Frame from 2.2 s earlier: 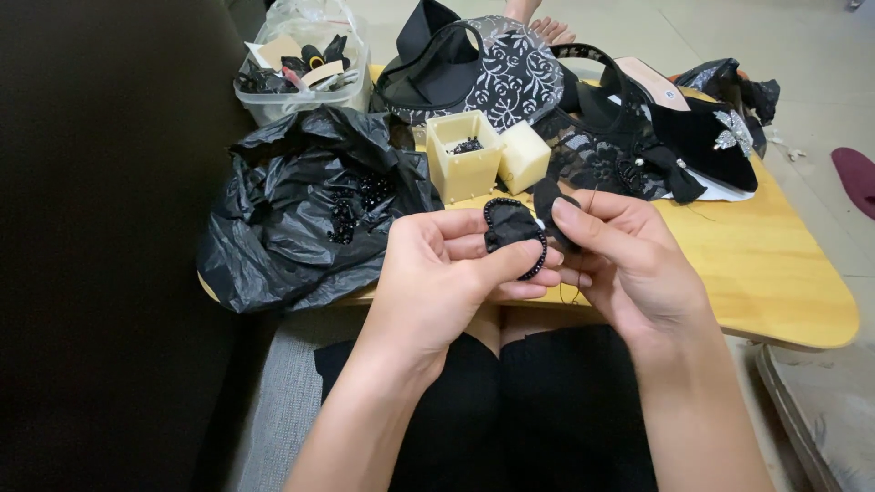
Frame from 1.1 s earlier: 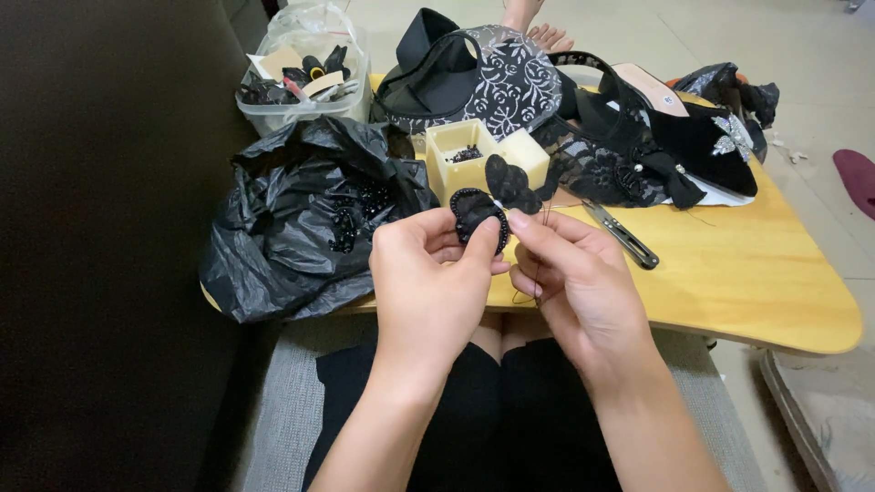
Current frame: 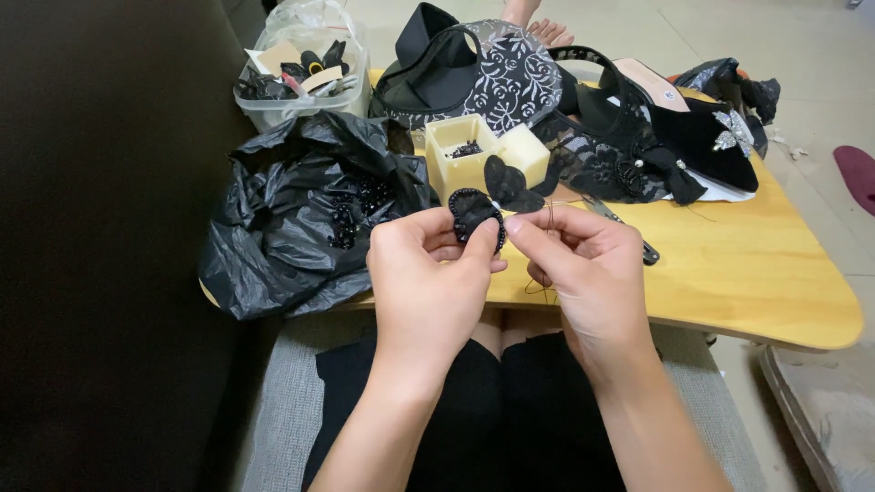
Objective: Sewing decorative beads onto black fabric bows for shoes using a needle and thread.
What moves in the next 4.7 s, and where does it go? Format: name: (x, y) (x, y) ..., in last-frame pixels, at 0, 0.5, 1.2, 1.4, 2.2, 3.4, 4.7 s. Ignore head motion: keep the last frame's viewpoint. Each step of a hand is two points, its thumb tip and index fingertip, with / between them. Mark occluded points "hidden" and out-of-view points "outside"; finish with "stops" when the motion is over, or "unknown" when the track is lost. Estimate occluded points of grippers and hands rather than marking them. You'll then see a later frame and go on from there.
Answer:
black fabric butterfly bow: (495, 205) (497, 208) (490, 204) (494, 203) (505, 212) (515, 221) (517, 216)
sewing needle with black thread: (550, 219) (552, 220) (549, 220) (546, 218) hidden (551, 308) (560, 269)
left hand: (491, 230)/(496, 230) (494, 236)/(499, 232) (489, 231)/(495, 228) (492, 232)/(496, 230) (496, 248)/(487, 222) (516, 263)/(499, 219) (509, 250)/(499, 229)
right hand: (518, 228)/(513, 231) (520, 226)/(514, 228) (522, 226)/(513, 231) (517, 226)/(509, 228) (524, 221)/(515, 236) (537, 224)/(539, 236) (545, 208)/(546, 236)

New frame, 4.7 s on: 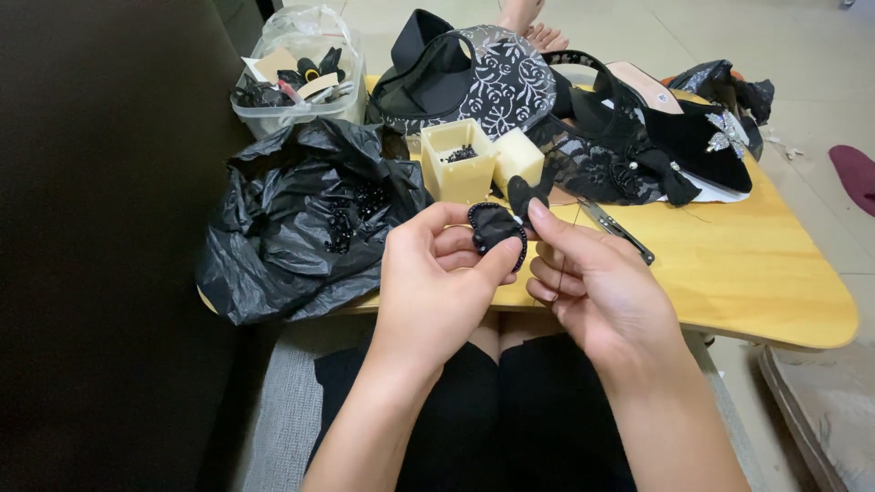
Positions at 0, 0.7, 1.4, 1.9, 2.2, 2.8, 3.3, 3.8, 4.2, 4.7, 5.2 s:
black fabric butterfly bow: (515, 219) (518, 226) (512, 233) (502, 238) stops
black plastic bag of beads: (310, 220) (310, 220) (310, 220) (310, 220) (337, 229) stops
sewing needle with black thread: (561, 271) (568, 267) (632, 203) (449, 198) (357, 195) (361, 204) (360, 227) (360, 238) (362, 241) stops
left hand: (509, 252)/(499, 232) (492, 235)/(494, 245) (486, 230)/(474, 230) (294, 197)/(245, 195) (346, 231)/(303, 234) (341, 224)/(323, 229) stops
right hand: (545, 210)/(546, 238) (545, 214)/(539, 241) (650, 188)/(630, 197) (412, 202)/(406, 207) (367, 201)/(361, 198) (376, 215)/(370, 205) (377, 235)/(367, 227) (377, 244)/(369, 238) (374, 245)/(367, 238) (384, 243)/(375, 238) (385, 246)/(375, 240)

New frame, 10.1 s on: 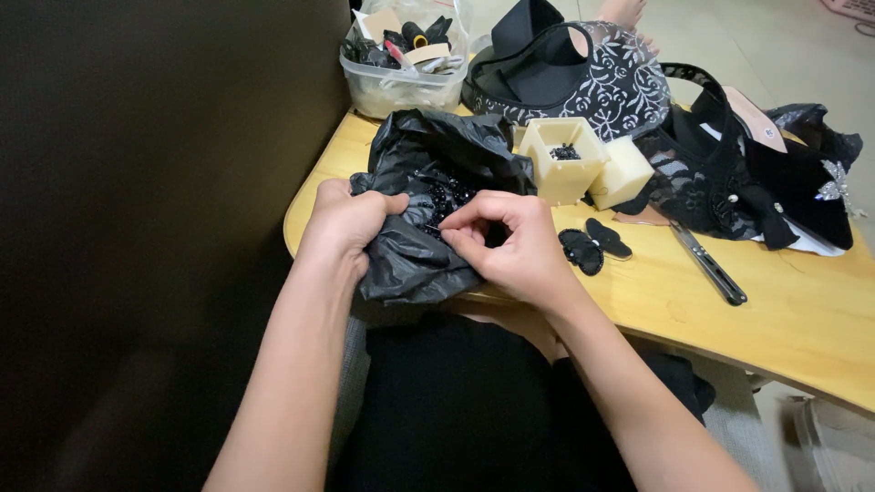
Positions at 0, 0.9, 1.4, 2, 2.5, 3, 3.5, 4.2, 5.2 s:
black plastic bag of beads: (433, 205) (434, 204) (435, 204) (436, 205) (435, 204) (434, 205) (436, 207) (590, 189) (590, 189)
sewing needle with black thread: (435, 228) (432, 227) (435, 227) (445, 226) (445, 231) (443, 230) (449, 217) (660, 147) (702, 244)
left hand: (407, 194)/(391, 198) (409, 194)/(390, 197) (408, 192)/(389, 197) (408, 194)/(391, 197) (407, 195)/(391, 199) (406, 195)/(390, 199) (408, 194)/(392, 198) (644, 146)/(654, 142) (687, 242)/(685, 262)
right hand: (451, 239)/(442, 230) (449, 238)/(439, 228) (446, 233)/(430, 223) (462, 228)/(455, 227) (461, 231)/(454, 231) (454, 232)/(442, 222) (459, 225)/(456, 208) (658, 147)/(637, 169) (780, 239)/(758, 207)

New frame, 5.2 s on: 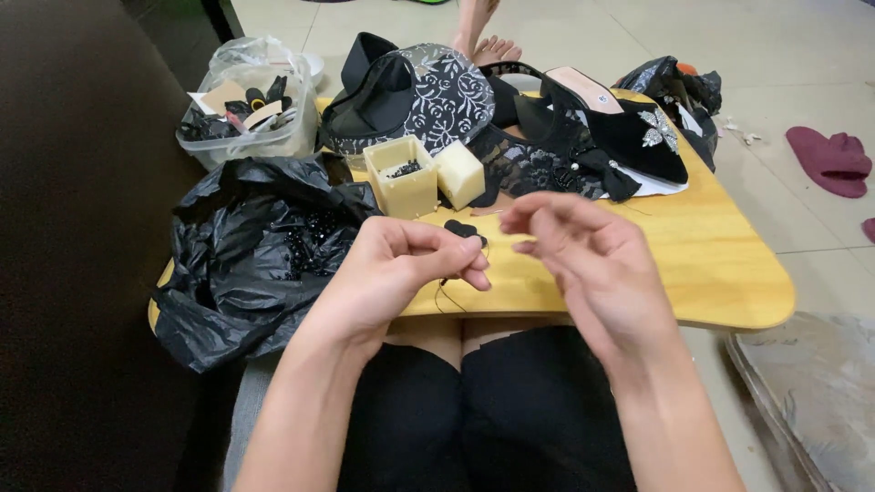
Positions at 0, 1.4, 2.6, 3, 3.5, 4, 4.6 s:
black fabric butterfly bow: (463, 232) hidden (302, 323) (321, 298) (378, 326) (422, 348) (434, 301)
sewing needle with black thread: (484, 249) (524, 215) (665, 219) (655, 226) (604, 264) stops
left hand: (471, 251)/(480, 267) (496, 255)/(509, 263) (281, 214)/(305, 251) (315, 241)/(332, 269) (446, 300)/(459, 318) (416, 310)/(412, 336) (417, 285)/(432, 277)
right hand: (537, 229)/(519, 205) (528, 247)/(527, 253) (691, 212)/(675, 217) (676, 219)/(667, 224) (430, 278)/(415, 266) (433, 301)/(431, 327) (466, 275)/(449, 280)

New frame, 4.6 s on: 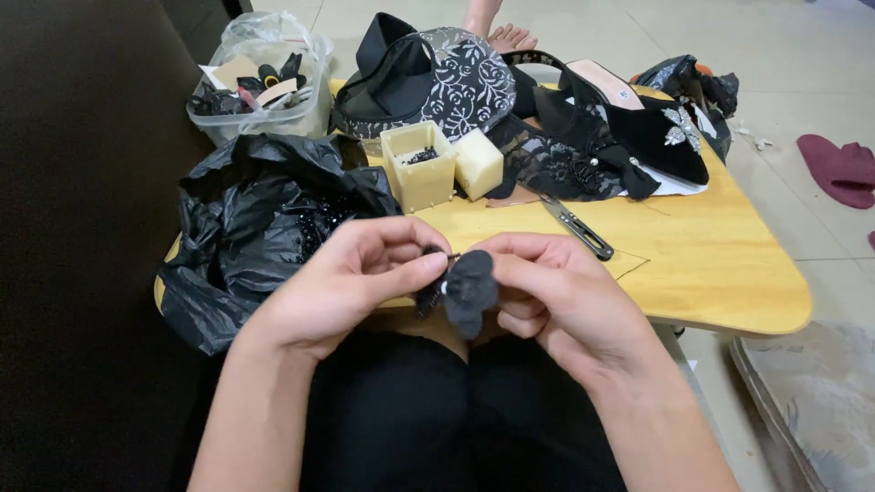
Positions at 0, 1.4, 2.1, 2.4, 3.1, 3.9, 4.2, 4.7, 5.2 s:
black fabric butterfly bow: (454, 288) (477, 242) (498, 215) (498, 214) (499, 205) (501, 210) (501, 206) (499, 201) (470, 189)
left hand: (437, 271)/(452, 263) (458, 250)/(468, 235) (477, 224)/(495, 208) (483, 209)/(496, 208) (473, 202)/(489, 207) (483, 208)/(499, 206) (471, 192)/(497, 209) (472, 195)/(491, 197) (442, 187)/(462, 187)
right hand: (489, 263)/(470, 267) (499, 247)/(495, 245) (510, 217)/(516, 218) (512, 215)/(519, 211) (531, 200)/(526, 198) (515, 206)/(525, 206) (513, 206)/(524, 206) (538, 195)/(535, 192) (528, 188)/(512, 208)

